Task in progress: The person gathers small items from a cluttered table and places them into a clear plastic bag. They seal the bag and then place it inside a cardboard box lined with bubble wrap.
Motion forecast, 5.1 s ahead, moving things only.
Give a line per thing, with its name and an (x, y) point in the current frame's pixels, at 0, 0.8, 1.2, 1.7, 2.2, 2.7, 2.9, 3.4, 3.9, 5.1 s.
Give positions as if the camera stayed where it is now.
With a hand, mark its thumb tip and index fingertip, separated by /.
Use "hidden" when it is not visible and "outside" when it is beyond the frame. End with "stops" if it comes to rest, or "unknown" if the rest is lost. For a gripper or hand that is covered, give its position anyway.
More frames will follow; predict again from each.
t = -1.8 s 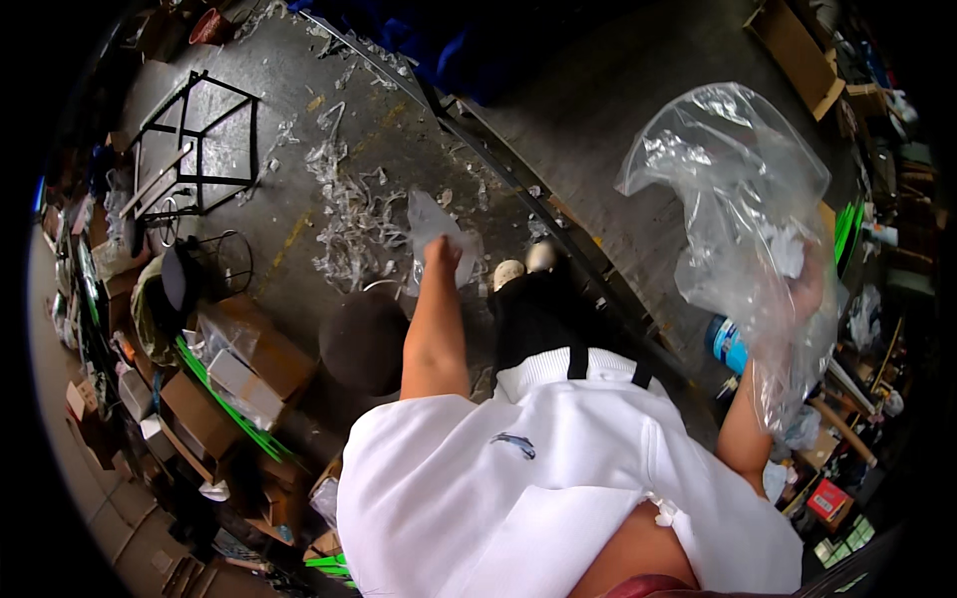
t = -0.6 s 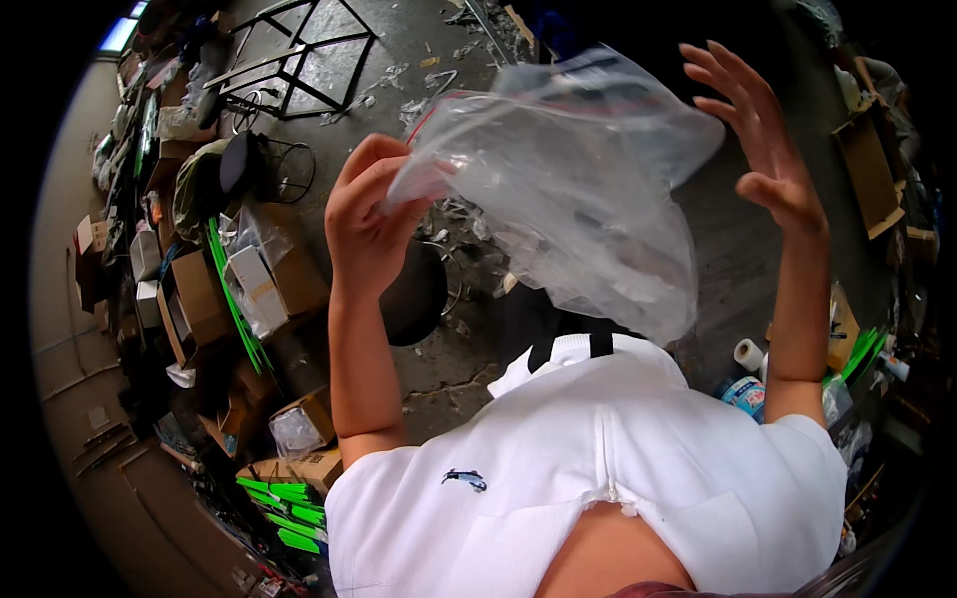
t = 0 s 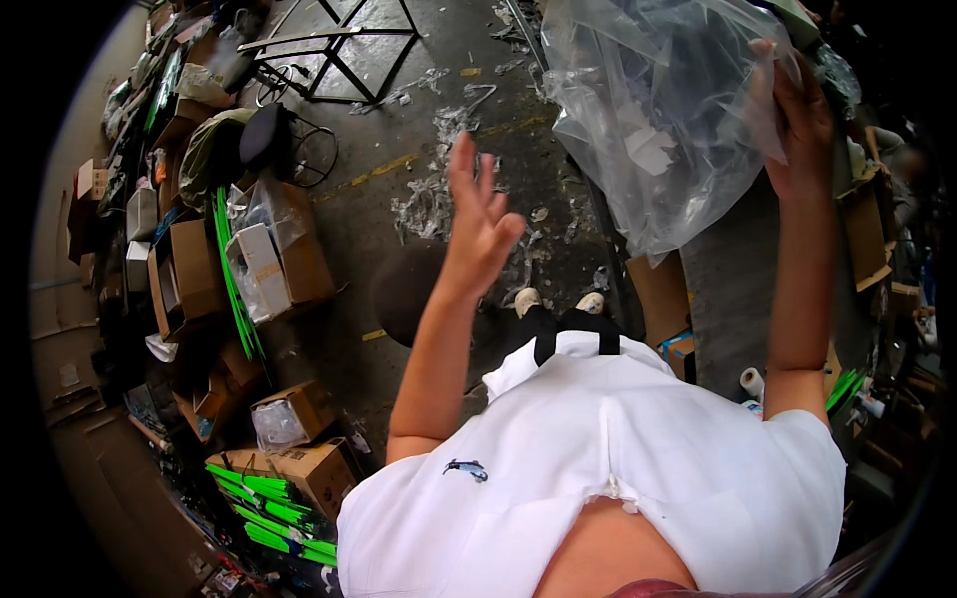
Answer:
large clear zip bag with red seal: (665, 112) (558, 138) (479, 79) (447, 48) (397, 19) outside outside outside outside outside
left hand: (518, 217)/(458, 131) (406, 103)/(423, 101) (383, 22)/(396, 39) (347, 78)/(318, 88) (324, 68)/(321, 68) outside/(303, 2) outside outside outside unknown
right hand: (783, 72)/(769, 42) (760, 107)/(723, 62) (564, 78)/(549, 75) (541, 9)/(536, 16) outside outside outside outside outside outside

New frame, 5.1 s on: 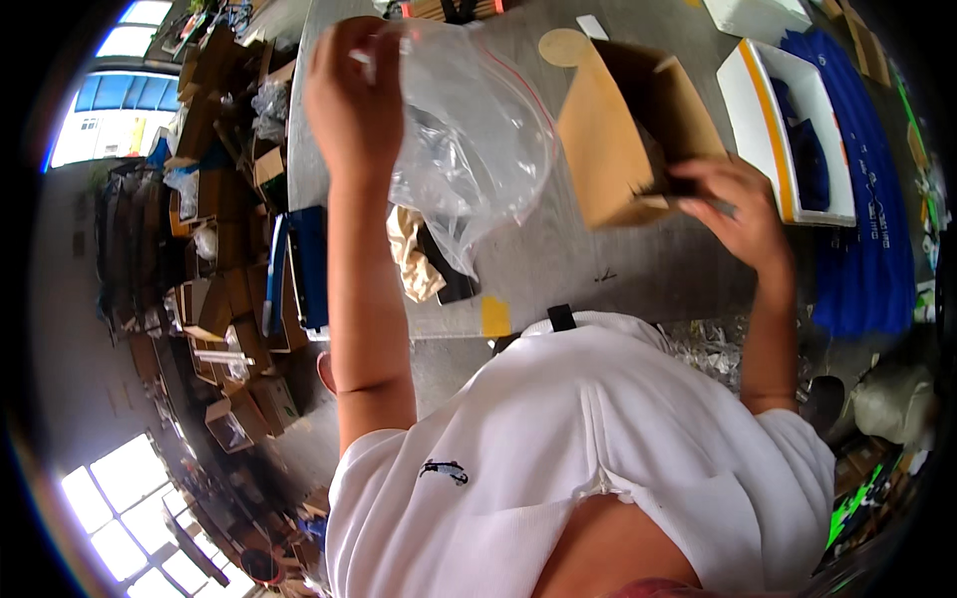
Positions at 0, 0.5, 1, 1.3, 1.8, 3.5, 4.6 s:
large clear zip bag with red seal: (467, 138) (436, 138) (426, 135) (360, 93) (397, 198) (439, 237) (418, 230)
small open cardboard box: (636, 135) (558, 249) (511, 245) (513, 222) (594, 189) (540, 337) (676, 172)
bunch of small blue, yellow and white tags: hidden (564, 272) (509, 250) (498, 188) hidden (451, 237) (457, 239)
left hand: (402, 38)/(388, 36) (526, 99)/(504, 77) (431, 198)/(419, 176) (457, 168)/(446, 136) (430, 158)/(451, 145) (391, 241)/(401, 228) (413, 304)/(416, 302)
right hand: (690, 206)/(709, 198) (627, 318)/(636, 309) (558, 265)/(569, 254) (553, 194)/(560, 175) (484, 99)/(543, 105) (552, 595)/(658, 422) (429, 157)/(435, 88)

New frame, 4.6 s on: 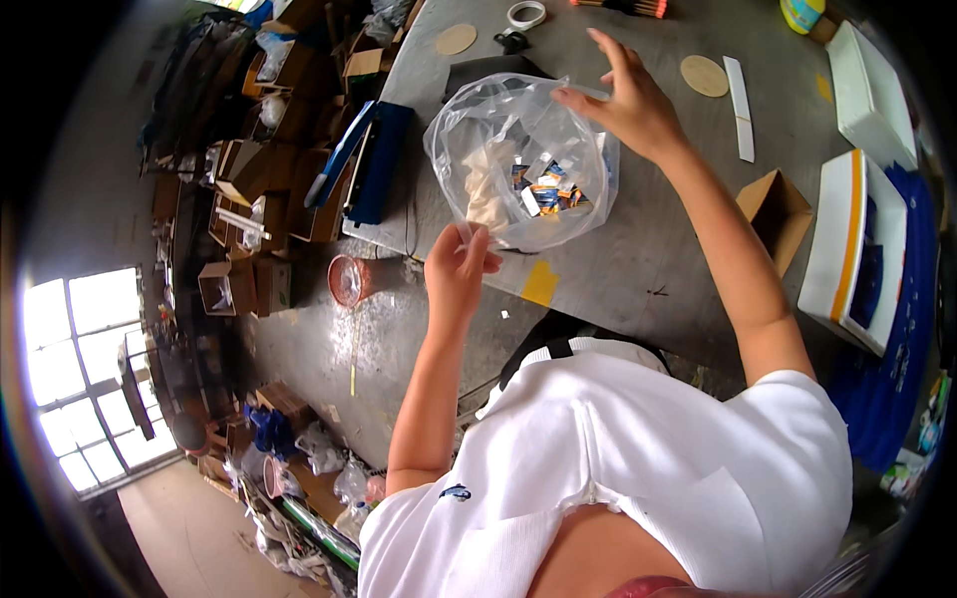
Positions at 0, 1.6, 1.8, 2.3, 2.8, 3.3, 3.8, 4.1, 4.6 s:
large clear zip bag with red seal: (523, 161) (248, 190) (306, 135) (548, 133) (615, 230) (619, 234) (611, 238) stops
bunch of small blue, yellow and white tags: (547, 190) (364, 206) (405, 167) (588, 67) (617, 167) stops

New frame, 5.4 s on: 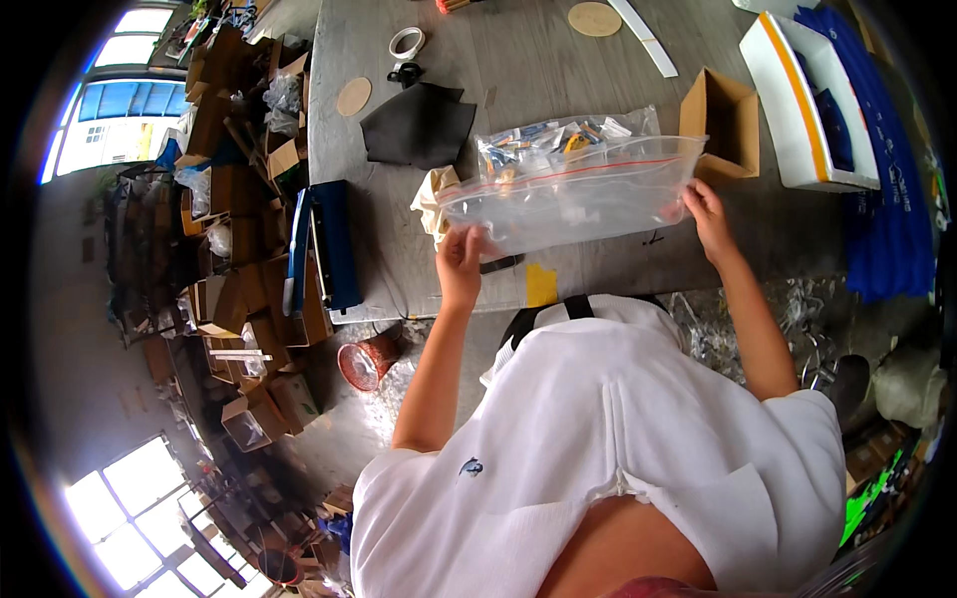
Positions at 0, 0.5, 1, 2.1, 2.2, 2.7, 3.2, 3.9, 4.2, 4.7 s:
large clear zip bag with red seal: (571, 187) (575, 181) (580, 174) (512, 155) (493, 160) (521, 170) (509, 152) (517, 188) (527, 197) (502, 222)
bunch of small blue, yellow and white tags: (556, 145) (556, 145) (560, 147) (474, 184) (479, 184) (510, 181) hidden hidden hidden (585, 219)
left hand: (478, 232)/(482, 232) (437, 220)/(446, 223) (515, 216)/(497, 188) (404, 124)/(404, 102) (432, 122)/(402, 89) (472, 109)/(442, 83) (540, 78)/(499, 15) (527, 122)/(517, 90) (535, 120)/(516, 91) (519, 149)/(495, 122)
right hand: (683, 196)/(675, 187) (696, 184)/(689, 165) (683, 177)/(678, 171) (609, 92)/(613, 95) (608, 93)/(613, 97) (629, 99)/(631, 103) (541, 101)/(539, 53) (559, 90)/(569, 103) (580, 89)/(587, 105) (567, 121)/(575, 110)

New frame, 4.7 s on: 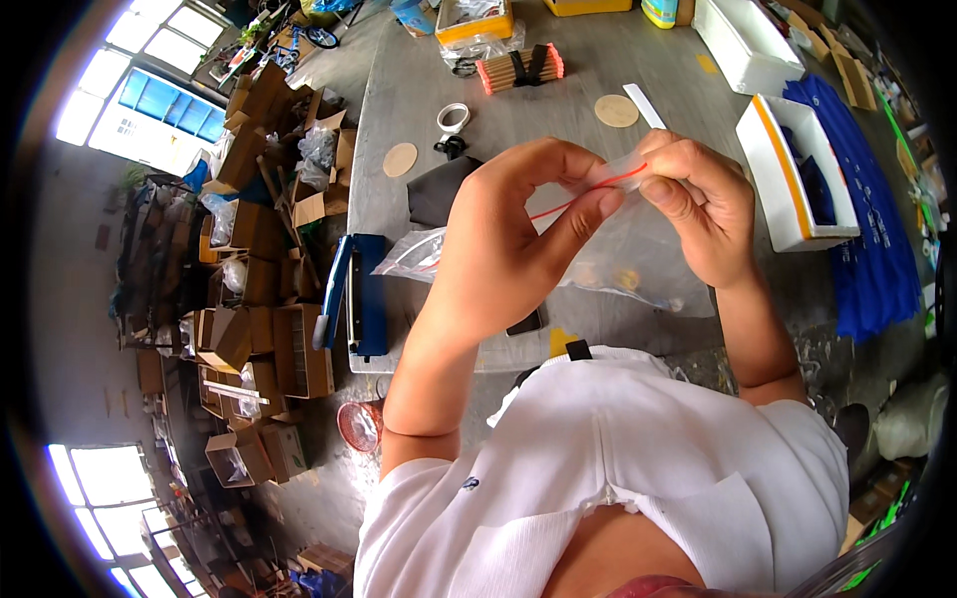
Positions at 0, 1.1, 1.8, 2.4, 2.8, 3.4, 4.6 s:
large clear zip bag with red seal: (591, 247) (618, 242) (594, 221) (604, 213) (599, 209) (579, 211) (523, 117)
bunch of small blue, yellow and white tags: (613, 280) (620, 277) (587, 270) (606, 281) (623, 277) (616, 276) (540, 170)
left hand: (608, 199)/(593, 181) (609, 205)/(598, 187) (497, 218)/(485, 200) (446, 231)/(433, 215) (411, 248)/(396, 237) (390, 254)/(376, 247) (307, 155)/(319, 147)
right hand: (637, 184)/(640, 178) (670, 178)/(672, 187) (745, 119)/(731, 126) (836, 123)/(809, 110) (875, 134)/(854, 102) (875, 127)/(854, 111) (813, 58)/(790, 44)

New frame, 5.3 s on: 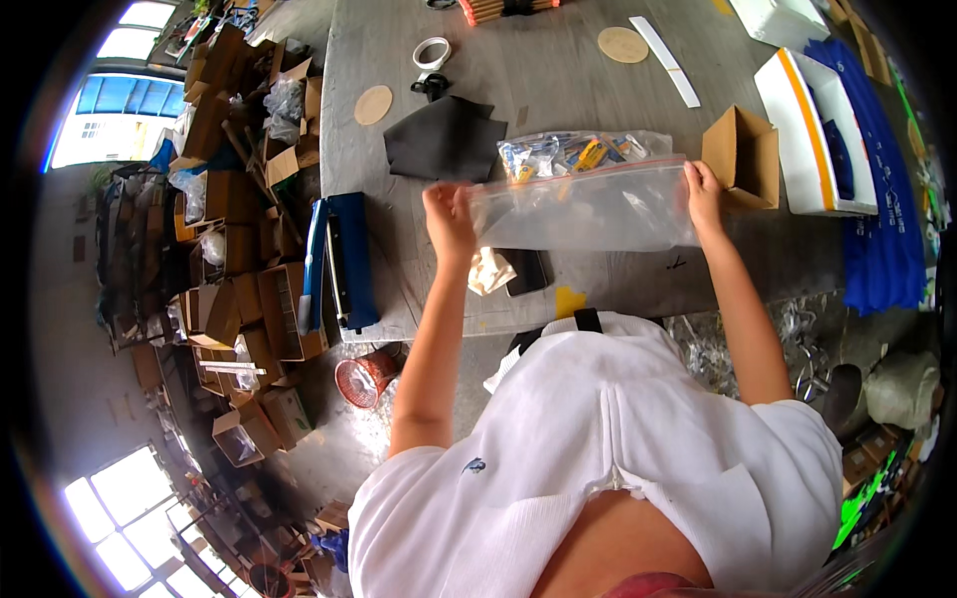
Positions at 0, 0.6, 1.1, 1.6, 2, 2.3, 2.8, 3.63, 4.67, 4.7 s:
large clear zip bag with red seal: (580, 194) (593, 186) (595, 184) (594, 197) stops
bunch of small blue, yellow and white tags: (576, 152) (576, 179) (574, 176) (582, 193) (600, 183) (600, 183) (600, 183) hidden hidden hidden
left hand: (466, 190)/(453, 183) (573, 232)/(563, 187) (511, 208)/(509, 202) (514, 219)/(502, 216) (554, 212)/(545, 176) (582, 198)/(572, 157) (587, 205)/(573, 162) (603, 176)/(608, 178) (589, 187)/(592, 182) (589, 187)/(592, 182)
right hand: (686, 163)/(684, 169) (703, 157)/(692, 159) (689, 209)/(684, 205) (685, 212)/(689, 212) (671, 206)/(691, 176) (629, 197)/(643, 155) (631, 201)/(644, 160) (599, 147)/(598, 147) (601, 178)/(599, 174) (601, 179)/(599, 174)

